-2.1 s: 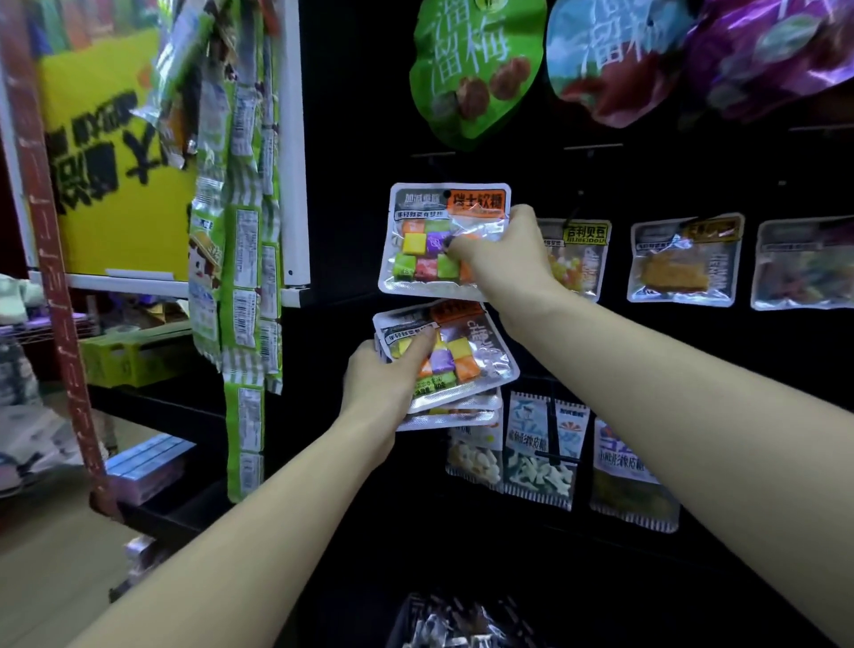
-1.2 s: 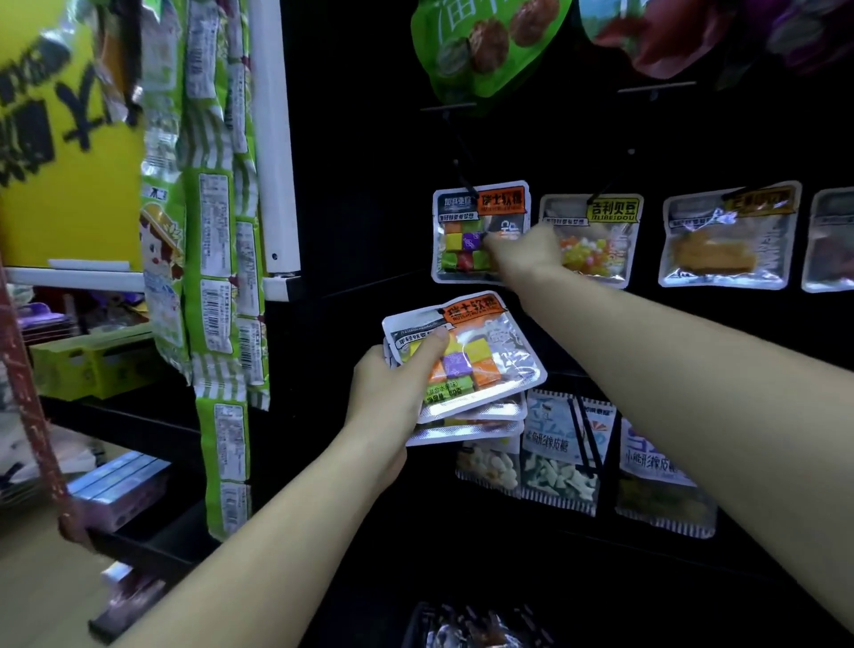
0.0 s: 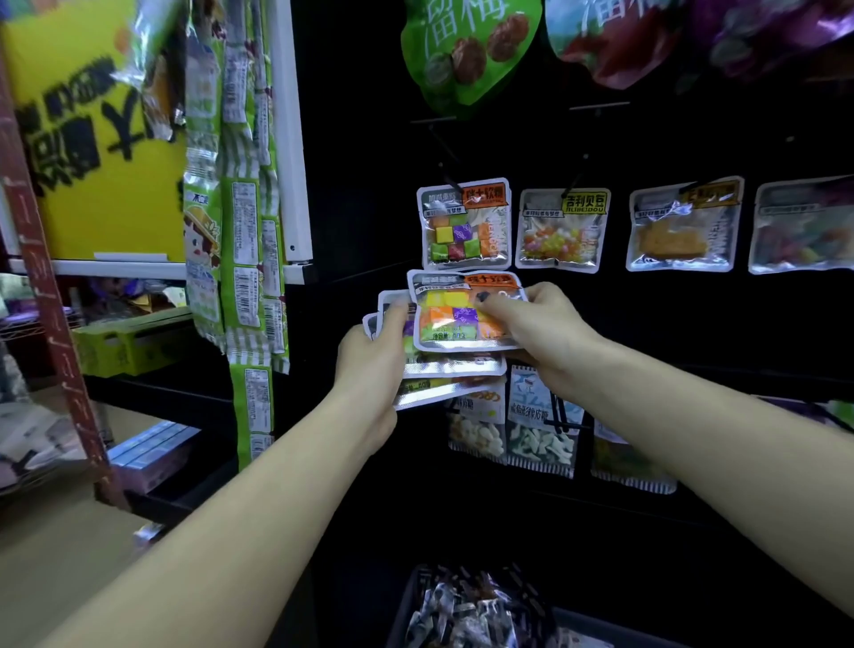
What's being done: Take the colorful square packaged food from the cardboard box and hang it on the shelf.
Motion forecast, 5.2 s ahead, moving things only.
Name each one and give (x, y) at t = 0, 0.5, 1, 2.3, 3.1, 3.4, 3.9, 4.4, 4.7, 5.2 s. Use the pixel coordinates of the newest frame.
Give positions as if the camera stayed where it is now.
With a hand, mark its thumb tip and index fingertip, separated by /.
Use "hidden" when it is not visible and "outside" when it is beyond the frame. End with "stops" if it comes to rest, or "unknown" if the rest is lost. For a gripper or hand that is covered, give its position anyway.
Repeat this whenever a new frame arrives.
square candy packet with orange label: (466, 311) (466, 221) (441, 209) (467, 226) hidden hidden hidden hidden hidden hidden
square candy packet with orange label: (440, 361) (432, 340) (424, 346) (432, 340) (442, 218) (438, 226) (454, 233) (462, 205) (462, 205) hidden
square candy packet with orange label: (438, 389) (433, 396) (427, 405) (423, 396) (408, 354) (409, 348) (417, 342) (422, 315) (445, 255) (437, 210)
left hand: (411, 300)/(424, 328) (415, 315)/(405, 327) (403, 321)/(396, 331) (415, 312)/(402, 318) (402, 329)/(387, 319) (406, 326)/(394, 315) (417, 331)/(400, 312) (420, 303)/(402, 285) (434, 258)/(400, 258) (414, 222)/(385, 198)
right hand: (472, 294)/(497, 300) (475, 220)/(502, 199) (449, 211)/(473, 196) (448, 304)/(461, 339) (452, 225)/(463, 207) (447, 226)/(458, 215) (475, 221)/(495, 234) (461, 260)/(460, 297) (477, 260)/(486, 248) (460, 221)/(469, 210)

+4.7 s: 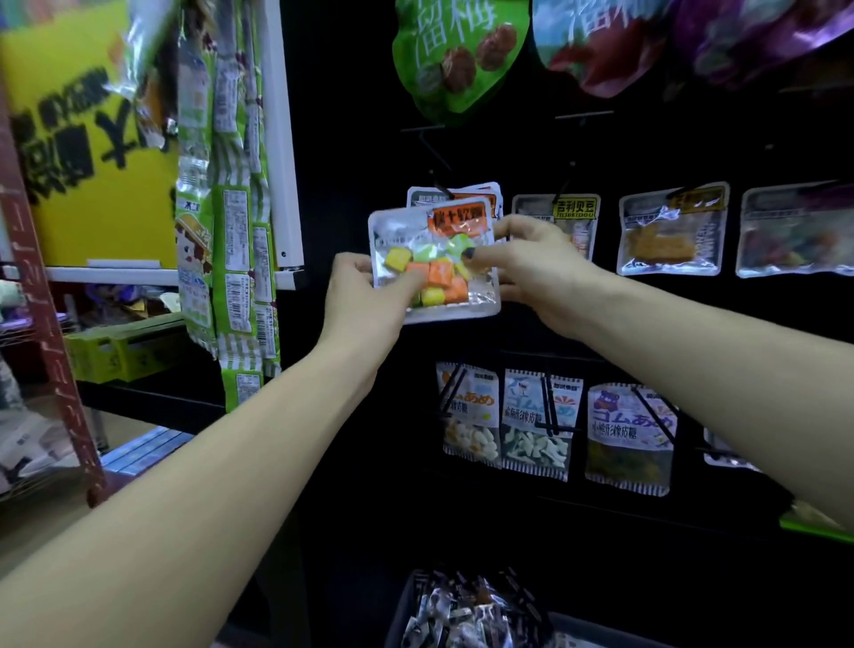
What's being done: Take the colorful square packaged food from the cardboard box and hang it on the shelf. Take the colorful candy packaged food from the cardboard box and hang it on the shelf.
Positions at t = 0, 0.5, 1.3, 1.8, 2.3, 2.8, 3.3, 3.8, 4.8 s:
square candy packet with orange label: (435, 261) (426, 217) (435, 229) (452, 231) stops
left hand: (425, 263)/(391, 263) (405, 228)/(376, 205) (415, 238)/(392, 208) (455, 242)/(406, 194) (456, 250)/(409, 198) (453, 255)/(410, 199) (446, 253)/(408, 191) (484, 301)/(447, 225) outside
right hand: (467, 266)/(476, 254) (451, 227)/(459, 216) (456, 236)/(476, 230) (464, 232)/(512, 217) (471, 240)/(480, 193) (474, 243)/(481, 197) (473, 248)/(504, 188) (507, 302)/(540, 246) outside

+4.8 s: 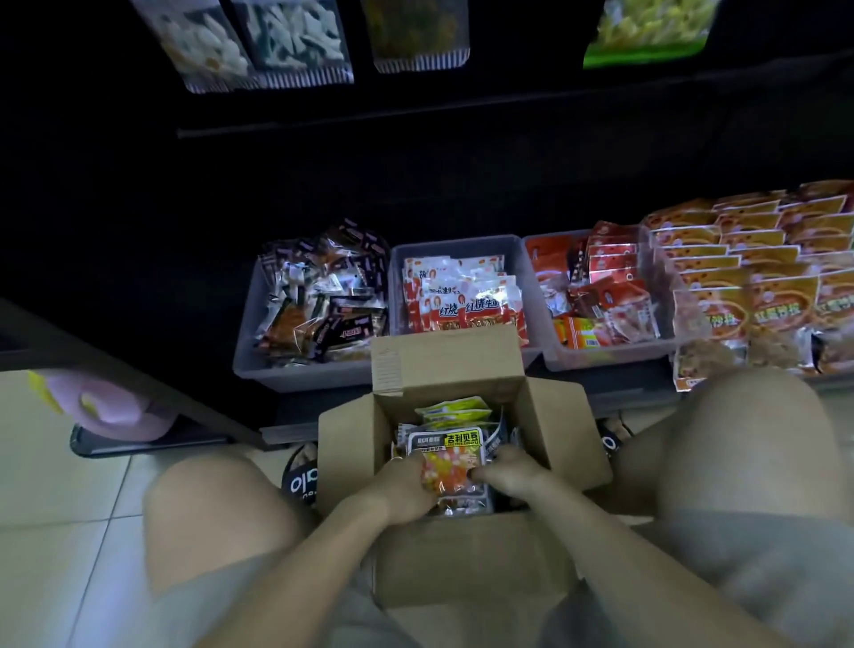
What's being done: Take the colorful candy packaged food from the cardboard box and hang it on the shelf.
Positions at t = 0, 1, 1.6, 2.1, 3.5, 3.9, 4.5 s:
jelly bean packet with yellow label: hidden hidden hidden (445, 476) (415, 252) (265, 105) hidden
jelly bean packet with yellow label: (447, 462) (476, 432) (438, 411) (371, 388) (313, 261) (202, 157) outside
jelly bean packet with yellow label: hidden (482, 478) (447, 467) (393, 433) (343, 346) (249, 271) outside
left hand: (435, 491)/(430, 468) (444, 431)/(411, 429) (458, 424)/(441, 406) (387, 399)/(364, 381) (349, 271)/(336, 249) unknown
right hand: (468, 479)/(479, 474) (487, 453)/(481, 440) (442, 429)/(434, 411) (469, 484)/(490, 452) (465, 248)/(444, 239) (362, 111)/(334, 99) unknown

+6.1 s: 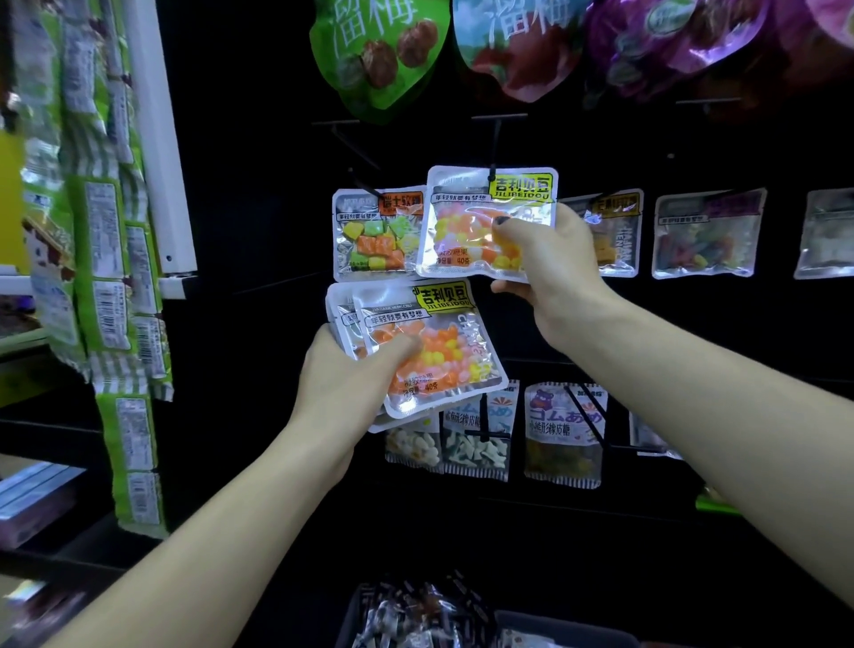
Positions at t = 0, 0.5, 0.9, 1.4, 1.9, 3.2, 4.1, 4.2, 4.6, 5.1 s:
jelly bean packet with yellow label: (431, 345) (439, 343) (445, 341) (453, 340) (513, 246) (487, 234) (496, 242) (496, 242) (496, 242) hidden
jelly bean packet with yellow label: (347, 321) (356, 322) (363, 323) (372, 324) (415, 354) (426, 349) (437, 351) (438, 355) (477, 284) (490, 221)
jelly bean packet with yellow label: hidden hidden hidden hidden (429, 410) (440, 407) (451, 412) (453, 418) (428, 381) (419, 367)
jelly bean packet with yellow label: (398, 418) (412, 415) (423, 412) (436, 409) (421, 423) (431, 418) (442, 427) (443, 433) (330, 326) (326, 326)
right hand: (503, 225)/(508, 213) (493, 233)/(502, 232) unknown

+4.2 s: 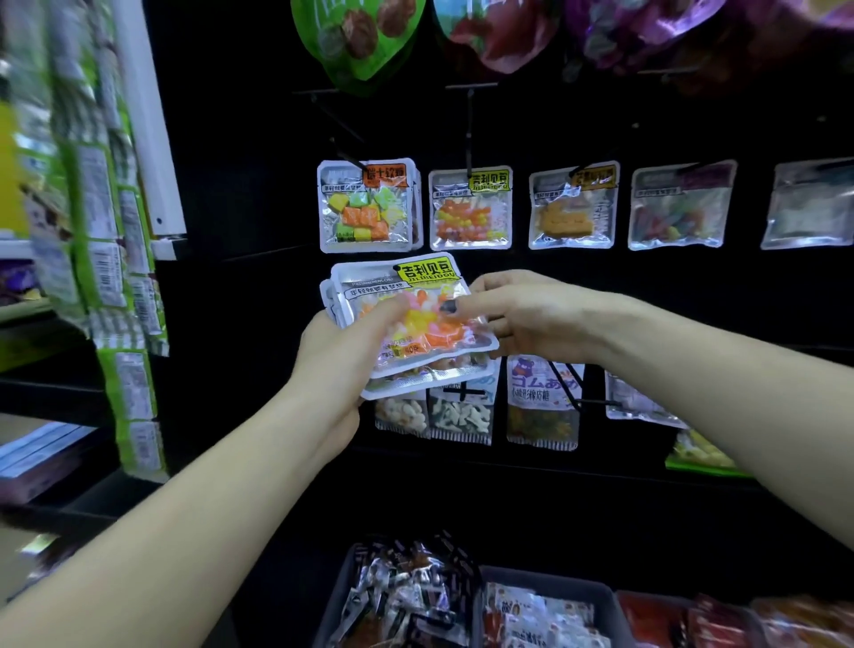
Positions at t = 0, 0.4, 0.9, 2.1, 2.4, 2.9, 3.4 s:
jelly bean packet with yellow label: (414, 313) (452, 248) (465, 190) (468, 208) (468, 209) (468, 209) hidden
jelly bean packet with yellow label: (430, 373) (406, 339) (398, 326) (421, 337) (422, 330) (447, 312) (482, 200)
jelly bean packet with yellow label: hidden hidden hidden hidden hidden (350, 295) (409, 323)
jelly bean packet with yellow label: (420, 386) (314, 288) (310, 287) (352, 300) (344, 293) (327, 291) hidden
left hand: (411, 296)/(403, 303) (387, 280)/(382, 310) (387, 276)/(378, 304) (412, 304)/(405, 320) (409, 298)/(404, 310) (390, 282)/(388, 307) (391, 273)/(382, 293)
right hand: (440, 318)/(468, 313) (480, 261)/(482, 245) (483, 214)/(496, 200) (483, 222)/(497, 240) (442, 273)/(447, 321) (455, 303)/(447, 309) (496, 197)/(494, 184)

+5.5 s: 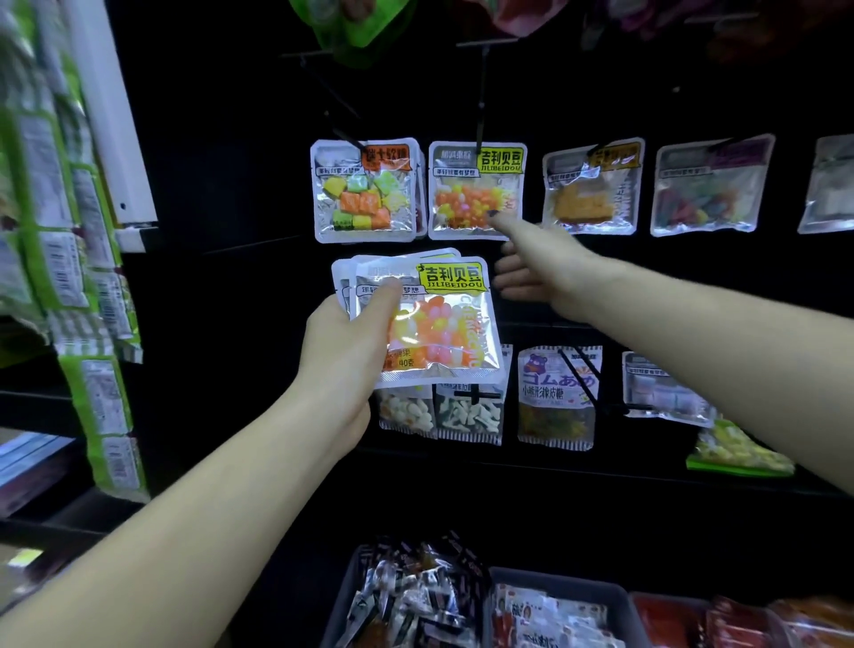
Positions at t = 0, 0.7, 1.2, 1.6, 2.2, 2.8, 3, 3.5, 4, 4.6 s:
jelly bean packet with yellow label: (427, 319) (483, 213) (477, 161) (478, 175) (475, 191) (482, 180) (482, 180) hidden hidden hidden
jelly bean packet with yellow label: (347, 277) (379, 315) (390, 305) (395, 304) (397, 307) (420, 300) (432, 288) (482, 165) (479, 162) (479, 174)
left hand: (408, 267)/(403, 284) (351, 291)/(367, 290) (361, 277)/(375, 275) (366, 277)/(380, 273) (372, 287)/(388, 284) (400, 271)/(408, 272) (414, 247)/(415, 256) (483, 336)/(459, 336) (512, 384)/(499, 387) (502, 341)/(477, 353)
right hand: (485, 212)/(498, 249) (502, 227)/(496, 201) (486, 171)/(487, 157) (473, 173)/(485, 169) (477, 181)/(509, 196) (454, 221)/(446, 278) (450, 288)/(434, 276) (500, 170)/(493, 148) (499, 173)/(500, 156) (495, 174)/(501, 158)

